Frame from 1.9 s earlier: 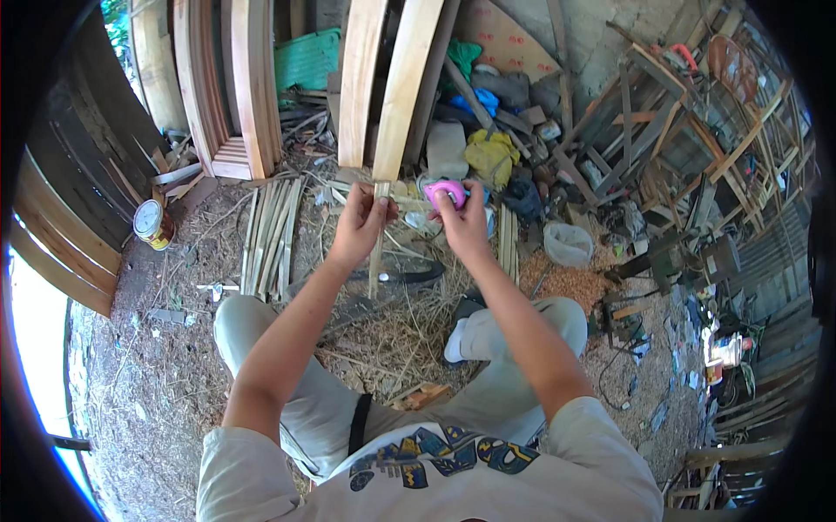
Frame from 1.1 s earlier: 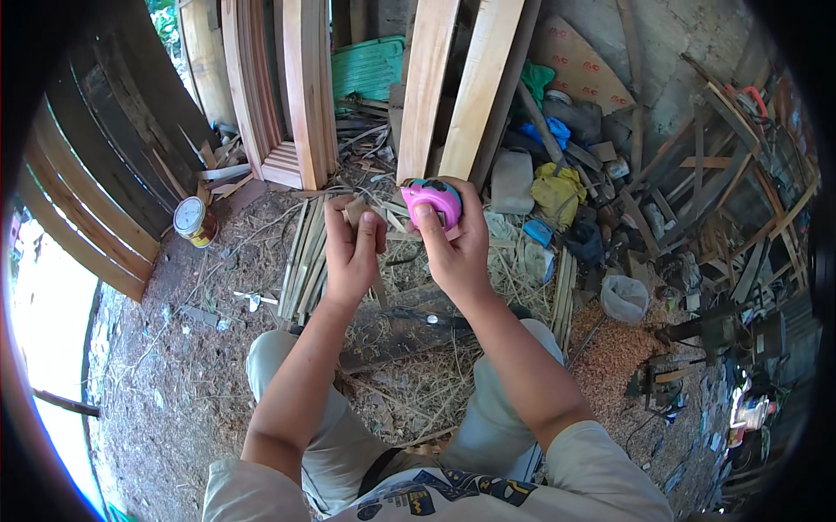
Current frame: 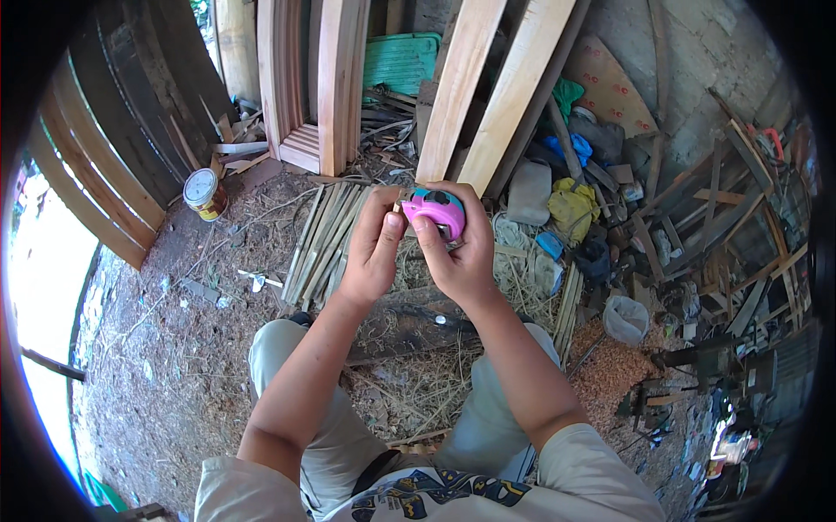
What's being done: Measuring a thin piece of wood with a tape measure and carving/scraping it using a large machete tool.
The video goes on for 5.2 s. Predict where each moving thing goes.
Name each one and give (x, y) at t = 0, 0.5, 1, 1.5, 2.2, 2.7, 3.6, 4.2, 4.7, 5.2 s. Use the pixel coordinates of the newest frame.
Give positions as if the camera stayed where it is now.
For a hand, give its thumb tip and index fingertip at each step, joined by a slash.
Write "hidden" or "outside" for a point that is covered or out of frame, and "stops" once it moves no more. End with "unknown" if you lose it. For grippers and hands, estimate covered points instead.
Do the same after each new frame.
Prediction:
pink and blue tape measure: (435, 213) (420, 230) (423, 226) (428, 227) (404, 242) (395, 252) (423, 274) (460, 251) (457, 257) (473, 248)
thin flat bamboo strip: (395, 213) (390, 257) (388, 250) (398, 205) (371, 214) (349, 229) (328, 242) (366, 210) (370, 226) (358, 216)
left hand: (395, 211)/(409, 198) (374, 197)/(393, 184) (388, 203)/(406, 193) (398, 208)/(409, 199) (359, 191)/(384, 188) (301, 186)/(324, 183) (220, 200)/(244, 186) (414, 227)/(421, 231) (413, 232)/(418, 238) (392, 216)/(401, 221)
right hand: (417, 222)/(432, 194) (407, 236)/(405, 200) (411, 232)/(412, 198) (417, 232)/(417, 199) (394, 248)/(384, 210) (388, 261)/(392, 227) (417, 290)/(423, 262) (454, 266)/(464, 237) (454, 272)/(462, 242) (469, 262)/(479, 234)

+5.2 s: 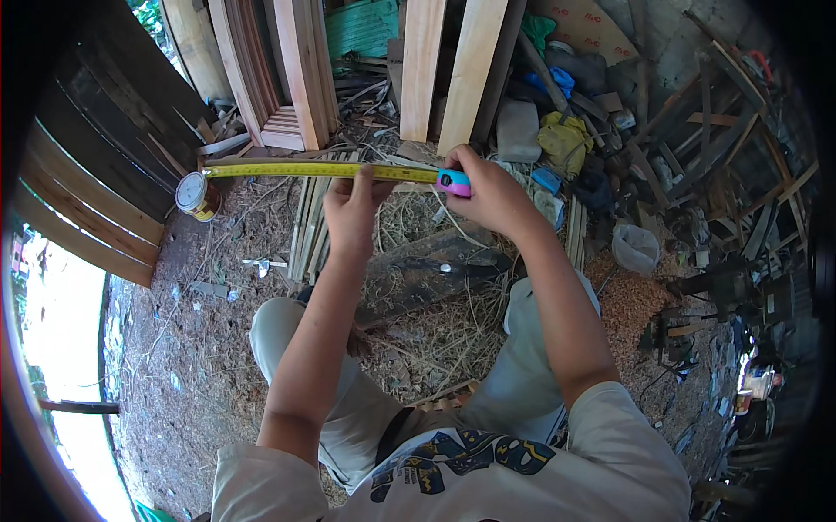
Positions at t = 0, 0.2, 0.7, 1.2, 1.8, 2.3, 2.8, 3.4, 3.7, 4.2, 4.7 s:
pink and blue tape measure: (453, 183) (476, 172) (515, 156) (505, 162) (505, 167) (503, 166) (499, 169) (503, 168) (500, 172) (492, 170) (514, 136)
thin flat bamboo strip: (333, 174) (334, 168) (329, 160) (339, 165) (340, 170) (335, 169) (330, 173) (337, 171) (343, 178) (336, 182) (417, 186)
left hand: (365, 166)/(376, 170) (340, 160)/(350, 163) (297, 157)/(308, 157) (301, 162)/(312, 161) (309, 166)/(323, 163) (315, 168)/(326, 158) (320, 169)/(325, 159) (326, 168)/(327, 160) (330, 179)/(332, 167) (342, 185)/(342, 176) (406, 221)/(405, 214)
right hand: (451, 197)/(456, 167) (471, 186)/(475, 159) (505, 171)/(506, 147) (493, 175)/(497, 154) (493, 181)/(499, 159) (496, 183)/(499, 159) (491, 183)/(495, 161) (494, 182)/(498, 160) (494, 185)/(495, 161) (483, 185)/(487, 161) (493, 141)/(509, 131)

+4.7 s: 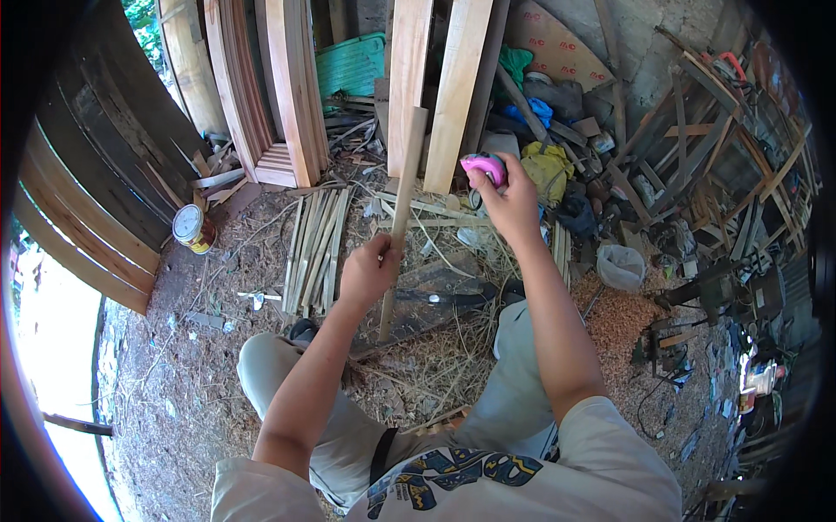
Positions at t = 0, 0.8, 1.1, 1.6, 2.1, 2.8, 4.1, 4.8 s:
pink and blue tape measure: (483, 168) (401, 313) (398, 328) (397, 319) stops
thin flat bamboo strip: (401, 219) (324, 231) (316, 224) (326, 209) (351, 196) (531, 139) (570, 269) (565, 279)
left hand: (392, 252)/(390, 246) (311, 202)/(320, 198) (313, 214)/(316, 197) (331, 214)/(326, 183) (361, 208)/(351, 171) (464, 208)/(461, 194) (484, 270)/(483, 270) (494, 269)/(495, 269)
right hand: (467, 174)/(482, 164) (392, 315)/(403, 303) (396, 327)/(407, 321) (406, 309)/(411, 306) (415, 253)/(406, 264) (551, 252)/(550, 255) (553, 321)/(561, 317) (557, 327)/(564, 323)

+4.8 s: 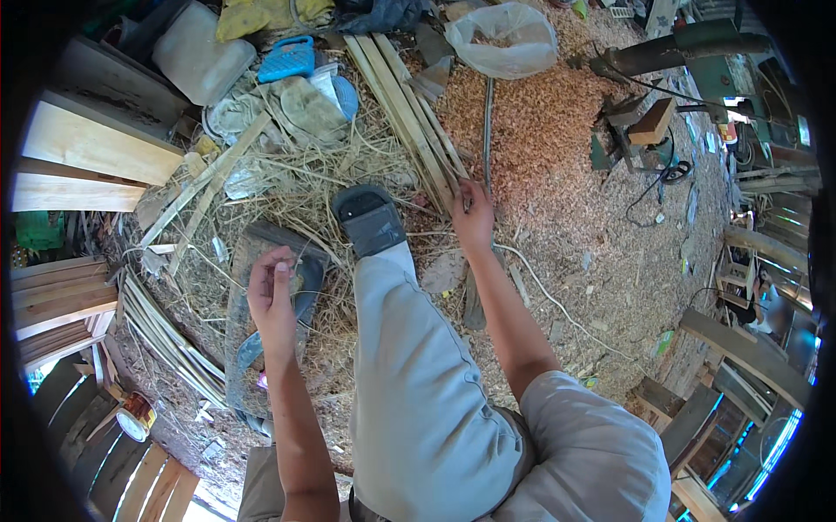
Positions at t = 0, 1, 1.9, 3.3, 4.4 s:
thin flat bamboo strip: (421, 124) (384, 117) (384, 117) hidden hidden
bamboo strip with a node: (206, 176) (206, 176) (207, 179) hidden (132, 371)
black-handled machete: (300, 311) (300, 311) (300, 311) (300, 311) (274, 316)
left hand: (282, 264)/(286, 251) (221, 298)/(226, 284) (222, 275)/(224, 265) unknown
right hand: (458, 196)/(463, 183) (366, 186)/(365, 172) (275, 134)/(269, 131) outside (283, 346)/(259, 314)

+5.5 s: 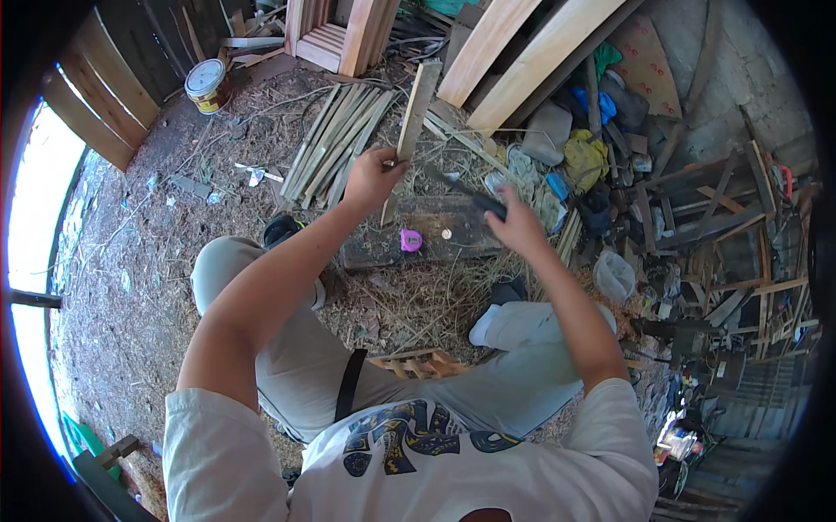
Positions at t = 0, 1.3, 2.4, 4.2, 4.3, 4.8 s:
bamboo strip with a node: (409, 136) (366, 97) (389, 98) (447, 127) (453, 133) (449, 142)
black-handled machete: (470, 193) (399, 257) (407, 222) (494, 246) (511, 236) (487, 253)
left hand: (407, 165)/(402, 161) (372, 97)/(362, 91) (400, 98)/(388, 91) (453, 149)/(440, 144) (458, 161)/(445, 158) (456, 168)/(445, 168)
right hand: (490, 217)/(500, 191) (424, 284)/(424, 266) (421, 256)/(428, 250) (497, 269)/(500, 255) (518, 256)/(525, 245) (498, 276)/(503, 263)

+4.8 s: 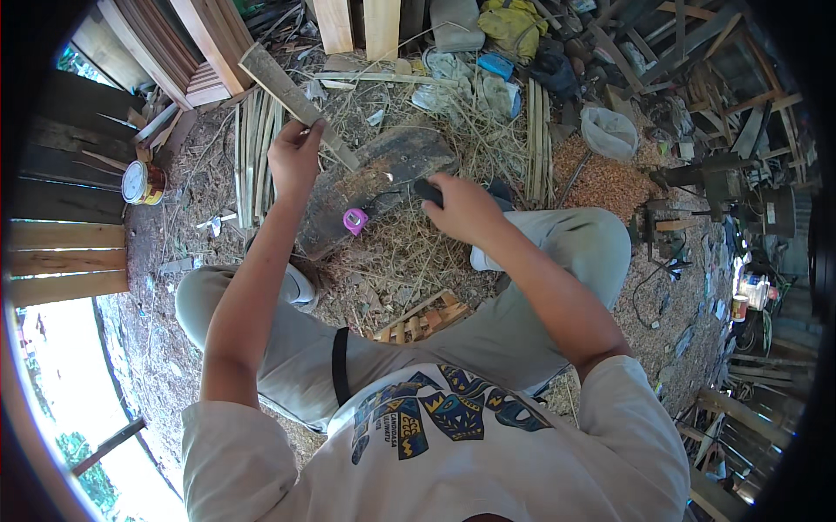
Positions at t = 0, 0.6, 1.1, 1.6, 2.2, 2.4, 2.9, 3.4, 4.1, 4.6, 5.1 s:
bamboo strip with a node: (300, 107) (300, 110) (295, 111) (288, 129) (280, 139) (279, 142) (285, 148) stops
black-handled machete: (411, 184) (394, 160) (371, 141) (346, 162) (349, 171) (357, 173) (346, 142) (360, 165) (355, 158) (361, 166) (337, 109)
left hand: (321, 125)/(316, 130) (321, 126)/(319, 128) (284, 103)/(286, 88) (238, 108)/(245, 81) (248, 125)/(233, 105) (248, 126)/(232, 106) (256, 124)/(241, 107) (258, 122)/(243, 103) (257, 120)/(242, 99) (254, 114)/(240, 93) (251, 106)/(236, 86)
right hand: (429, 205)/(434, 186) (410, 192)/(420, 171) (397, 184)/(403, 156) (379, 210)/(383, 178) (377, 217)/(382, 187) (379, 219)/(386, 198) (367, 192)/(381, 191) (377, 198)/(392, 202) (373, 191)/(387, 201) (373, 195)/(391, 202) (360, 172)/(372, 179)

